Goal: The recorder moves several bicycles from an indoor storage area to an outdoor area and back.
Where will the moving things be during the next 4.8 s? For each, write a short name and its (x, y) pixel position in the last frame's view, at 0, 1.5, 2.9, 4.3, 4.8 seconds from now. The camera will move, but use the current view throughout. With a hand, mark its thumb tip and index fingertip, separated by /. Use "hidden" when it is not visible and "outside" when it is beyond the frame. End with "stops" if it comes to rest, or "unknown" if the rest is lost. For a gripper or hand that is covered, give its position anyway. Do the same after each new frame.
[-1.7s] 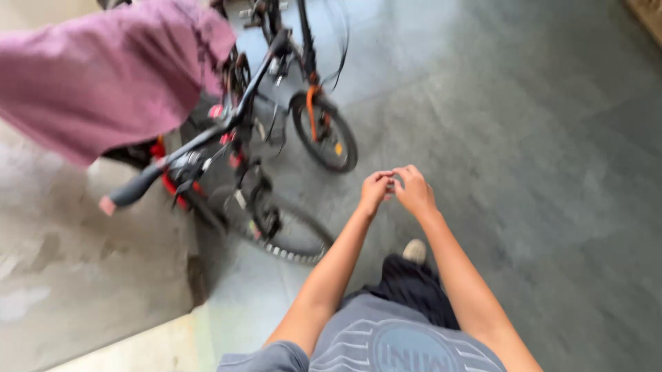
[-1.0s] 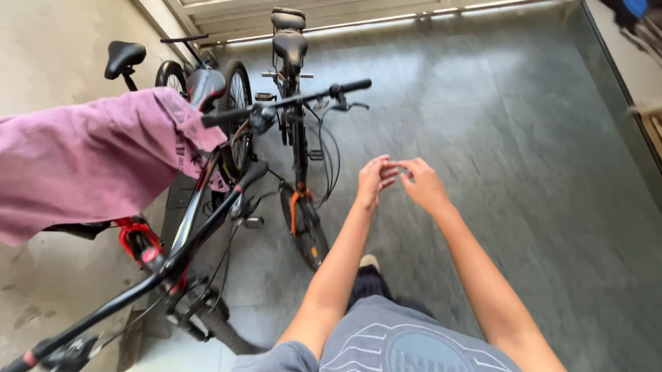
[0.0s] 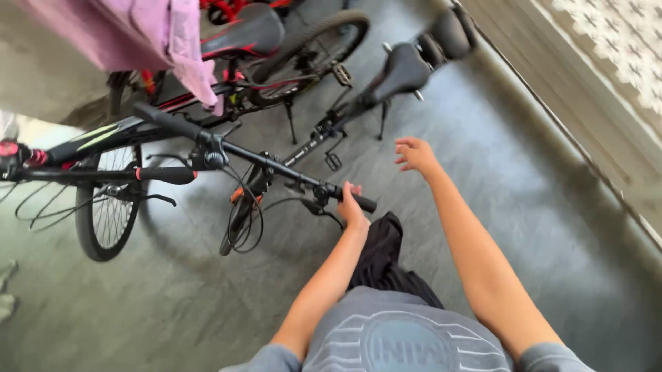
black folding bicycle with orange fork: (316, 139) (353, 181) (398, 197) (401, 228) (338, 272)
left hand: (345, 185)/(349, 184) (366, 256)/(372, 269) (424, 267)/(433, 284) (421, 331)/(424, 340) outside
right hand: (397, 151)/(393, 147) (417, 134)/(406, 143) (460, 147)/(448, 163) (335, 224)/(288, 220) (241, 303)/(189, 305)

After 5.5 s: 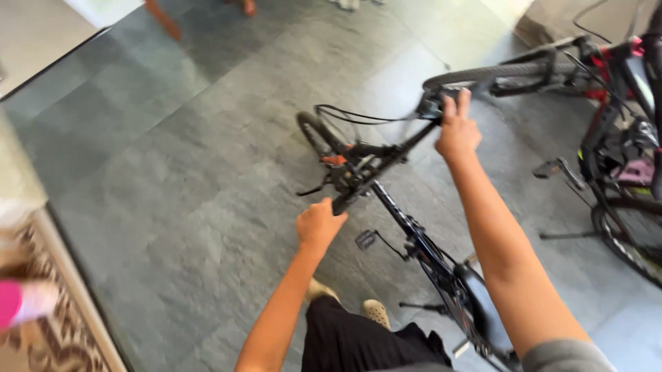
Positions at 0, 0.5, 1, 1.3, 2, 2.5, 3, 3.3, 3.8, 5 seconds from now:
black folding bicycle with orange fork: (416, 238) (343, 129) (312, 15) outside outside outside outside outside outside outside
left hand: (346, 213)/(329, 209) (262, 85)/(253, 82) outside outside outside outside outside outside outside outside
right hand: (444, 141)/(449, 100) (380, 73)/(394, 33) outside outside outside outside outside outside outside outside

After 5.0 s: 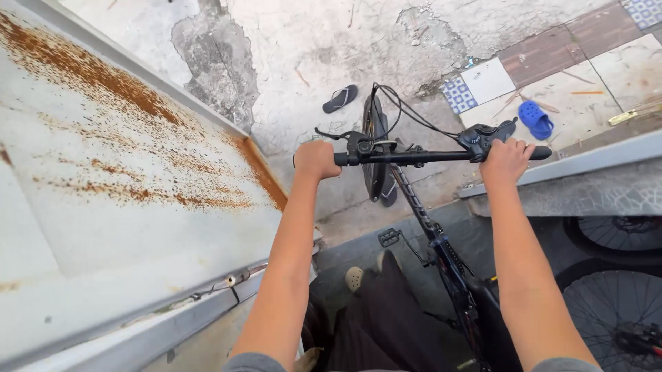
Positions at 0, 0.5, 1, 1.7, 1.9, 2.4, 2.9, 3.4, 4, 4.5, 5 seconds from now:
black folding bicycle with orange fork: (432, 234) (429, 194) (433, 174) (389, 107) (376, 79) outside outside outside outside outside outside
left hand: (333, 168)/(325, 162) (337, 123)/(333, 118) (334, 100)/(329, 97) (315, 47)/(310, 46) (307, 20)/(302, 18) outside outside outside outside outside outside
right hand: (494, 157)/(497, 151) (493, 119)/(499, 113) (488, 109)/(493, 103) (473, 27)/(478, 21) outside outside outside outside outside outside outside

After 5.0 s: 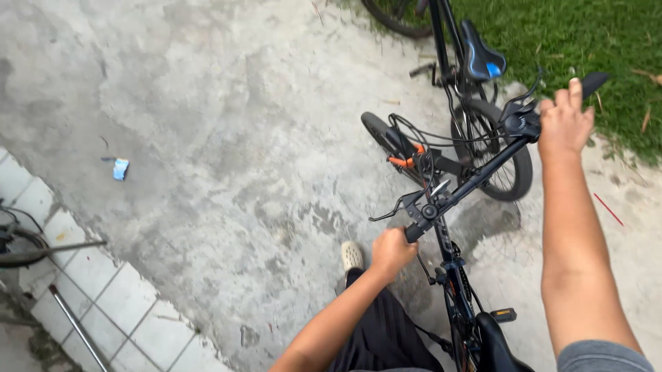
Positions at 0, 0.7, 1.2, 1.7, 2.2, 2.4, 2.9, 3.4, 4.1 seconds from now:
black folding bicycle with orange fork: (451, 260) (355, 87) outside outside outside outside outside outside outside
left hand: (412, 239)/(407, 235) (292, 72)/(289, 76) outside outside outside outside outside outside (325, 179)/(347, 183)
right hand: (549, 111)/(546, 110) outside outside outside outside outside outside outside (304, 205)/(326, 217)

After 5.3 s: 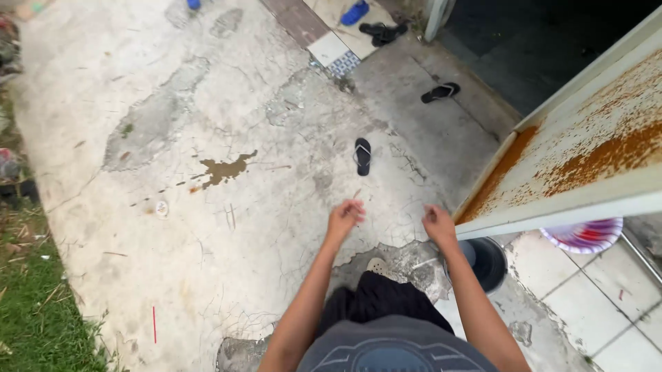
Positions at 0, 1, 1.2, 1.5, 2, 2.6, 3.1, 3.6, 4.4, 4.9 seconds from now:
left hand: (358, 210)/(362, 207) (335, 20)/(340, 19) (321, 6)/(325, 6) (341, 1)/(346, 2) outside outside outside outside outside outside
right hand: (423, 216)/(425, 206) (394, 82)/(396, 79) (387, 60)/(389, 57) (382, 32)/(385, 27) (481, 22)/(484, 22) outside outside outside outside outside

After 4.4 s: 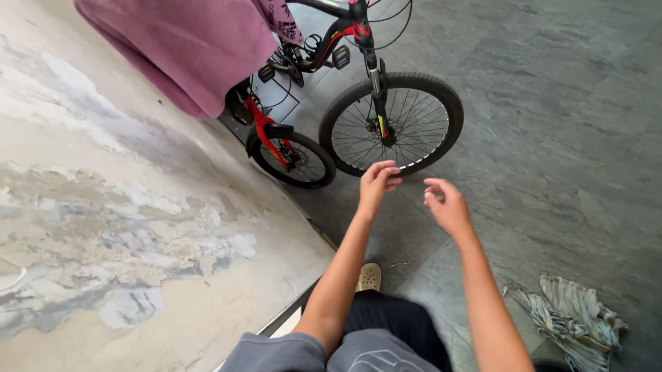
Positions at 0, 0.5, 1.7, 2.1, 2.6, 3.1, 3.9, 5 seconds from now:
black and red mountain bike: (346, 46) (346, 46) (346, 46) (346, 46) (346, 46) (309, 38) (333, 6) outside
left hand: (386, 168)/(391, 162) (495, 67)/(499, 59) outside outside outside outside outside outside
right hand: (427, 195)/(426, 181) (558, 96)/(553, 86) outside outside outside outside outside outside

